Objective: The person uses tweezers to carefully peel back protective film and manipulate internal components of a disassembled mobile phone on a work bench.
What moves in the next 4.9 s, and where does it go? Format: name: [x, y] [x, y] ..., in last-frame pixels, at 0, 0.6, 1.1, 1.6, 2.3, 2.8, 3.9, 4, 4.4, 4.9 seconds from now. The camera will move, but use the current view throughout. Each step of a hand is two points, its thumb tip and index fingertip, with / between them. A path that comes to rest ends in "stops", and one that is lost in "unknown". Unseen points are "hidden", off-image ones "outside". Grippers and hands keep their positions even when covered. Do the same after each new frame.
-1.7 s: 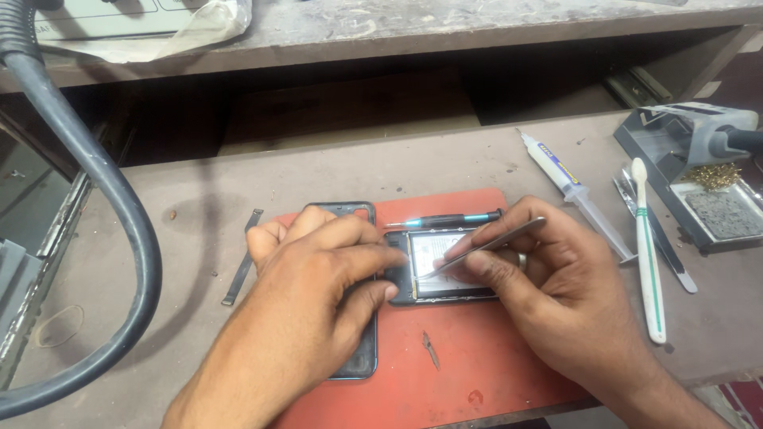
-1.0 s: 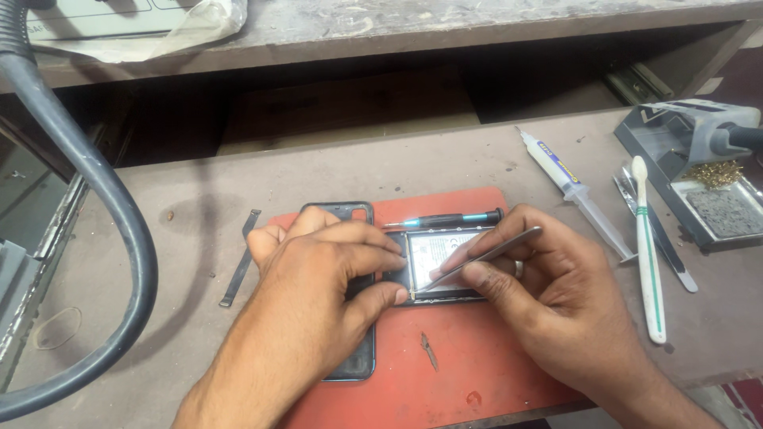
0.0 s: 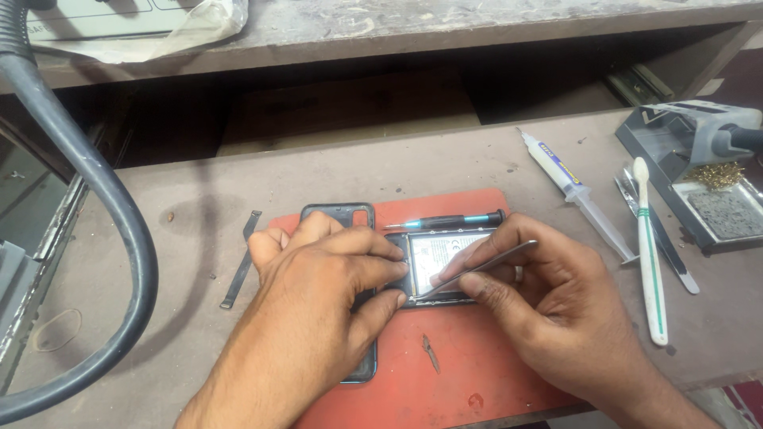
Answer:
left hand: [397, 304]/[402, 283] [397, 308]/[411, 299] stops

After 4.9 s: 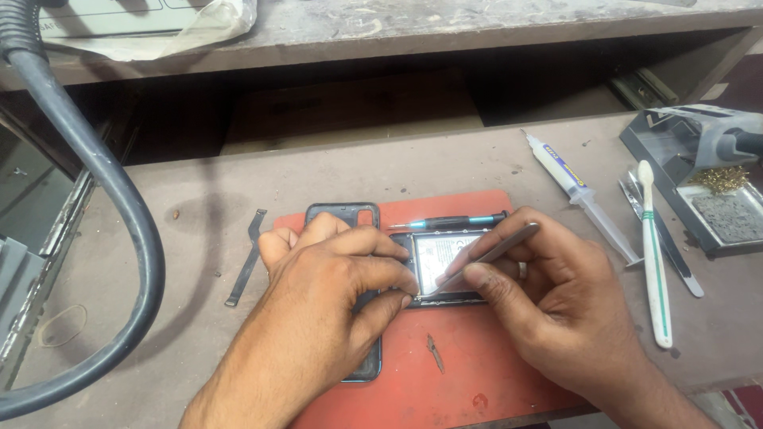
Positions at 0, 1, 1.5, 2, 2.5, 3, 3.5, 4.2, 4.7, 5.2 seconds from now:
curved metal tweezers: [484, 259] [445, 262] [425, 260] [427, 257] [480, 222] [480, 224] [480, 236] [470, 242] [473, 239] [485, 210]
left hand: [401, 307]/[410, 297] [402, 309]/[411, 297] [403, 314]/[409, 302] [399, 314]/[408, 302] [411, 298]/[401, 275] [415, 290]/[408, 291] [406, 290]/[403, 288] [415, 284]/[405, 294] [405, 297]/[405, 291] [409, 299]/[400, 264]
right hand: [475, 271]/[472, 262] [451, 282]/[453, 267] [429, 286]/[434, 269] [433, 281]/[434, 268] [475, 227]/[468, 221] [473, 229]/[467, 225] [469, 250]/[462, 237] [459, 255]/[454, 245] [463, 251]/[456, 245] [472, 219]/[469, 213]

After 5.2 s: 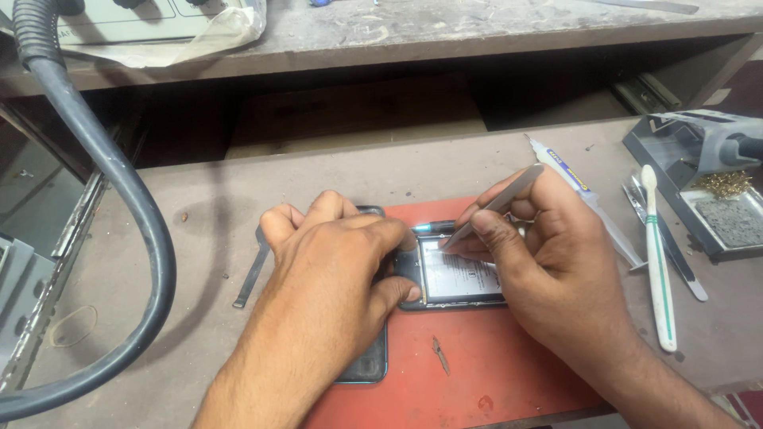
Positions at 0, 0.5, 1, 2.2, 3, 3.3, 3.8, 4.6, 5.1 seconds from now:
curved metal tweezers: [491, 209] [454, 217] [452, 223] [449, 224] [456, 219] [450, 220] [444, 225] [450, 224] [471, 216]
left hand: [416, 296]/[407, 262] [414, 297]/[400, 229] [411, 290]/[407, 217] [415, 291]/[399, 237] [413, 294]/[397, 231] [411, 292]/[395, 228] [409, 291]/[395, 228] [407, 293]/[394, 231] [406, 296]/[390, 245]
right hand: [479, 218]/[476, 212] [445, 229]/[448, 228] [440, 232]/[445, 232] [440, 236]/[444, 233] [447, 231]/[448, 230] [439, 232]/[444, 228] [429, 237]/[443, 235] [439, 234]/[444, 230] [462, 226]/[461, 219]

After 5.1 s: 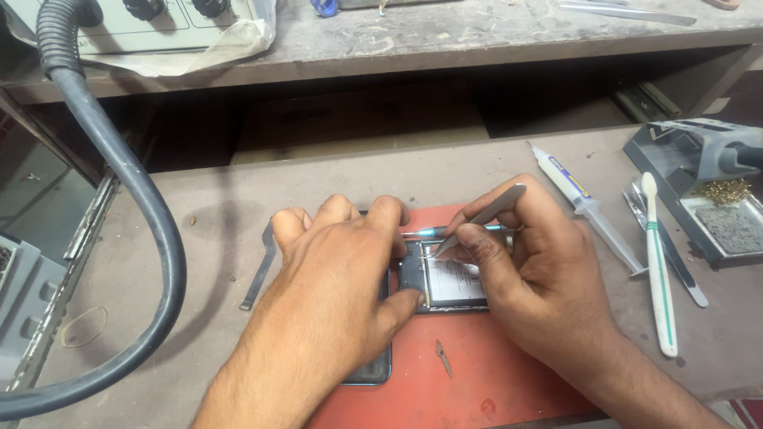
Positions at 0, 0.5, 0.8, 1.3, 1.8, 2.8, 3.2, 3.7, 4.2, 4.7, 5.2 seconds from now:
curved metal tweezers: [476, 220] [497, 214] [491, 218] [485, 225] [391, 265] [384, 261] [489, 225] [496, 230] [508, 220] [475, 206] [473, 207]
left hand: [410, 299]/[395, 249] [373, 251]/[379, 215] [315, 297]/[340, 291] [318, 301]/[333, 303] [323, 290]/[337, 293] [331, 288]/[341, 282] [406, 272]/[410, 262] [405, 270]/[415, 271] [419, 276]/[413, 270] [426, 294]/[407, 255] [428, 296]/[411, 247]
right hand: [466, 230]/[465, 224] [485, 224]/[481, 216] [478, 232]/[476, 223] [473, 235]/[472, 227] [392, 273]/[390, 271] [386, 263]/[383, 260] [480, 237]/[480, 232] [487, 244]/[487, 235] [494, 233]/[492, 224] [466, 214]/[467, 215] [463, 213]/[467, 212]

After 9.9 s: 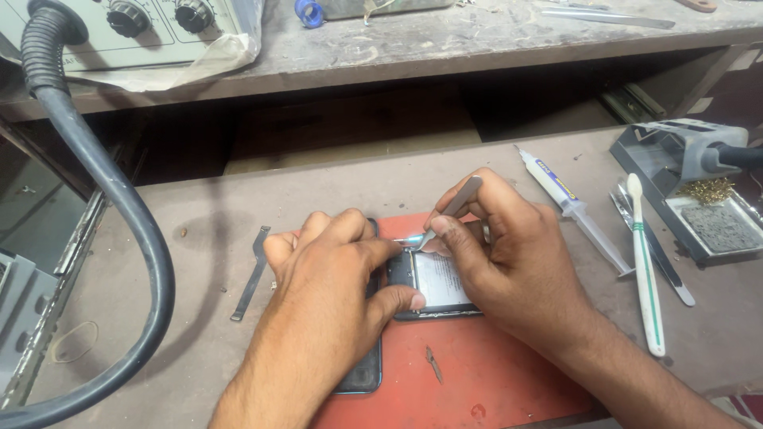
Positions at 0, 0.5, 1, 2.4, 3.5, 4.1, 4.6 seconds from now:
curved metal tweezers: [451, 211] [451, 211] [449, 213] [455, 210] [476, 196] [360, 275] [353, 281]
left hand: [418, 305]/[398, 260] [416, 304]/[397, 261] [417, 308]/[397, 264] [417, 307]/[397, 264] [294, 266]/[334, 230] [312, 321]/[332, 299] [317, 320]/[332, 299]
right hand: [440, 219]/[445, 222] [439, 218]/[444, 221] [439, 220]/[441, 223] [444, 217]/[447, 216] [463, 209]/[462, 198] [376, 280]/[355, 273] [383, 284]/[347, 282]

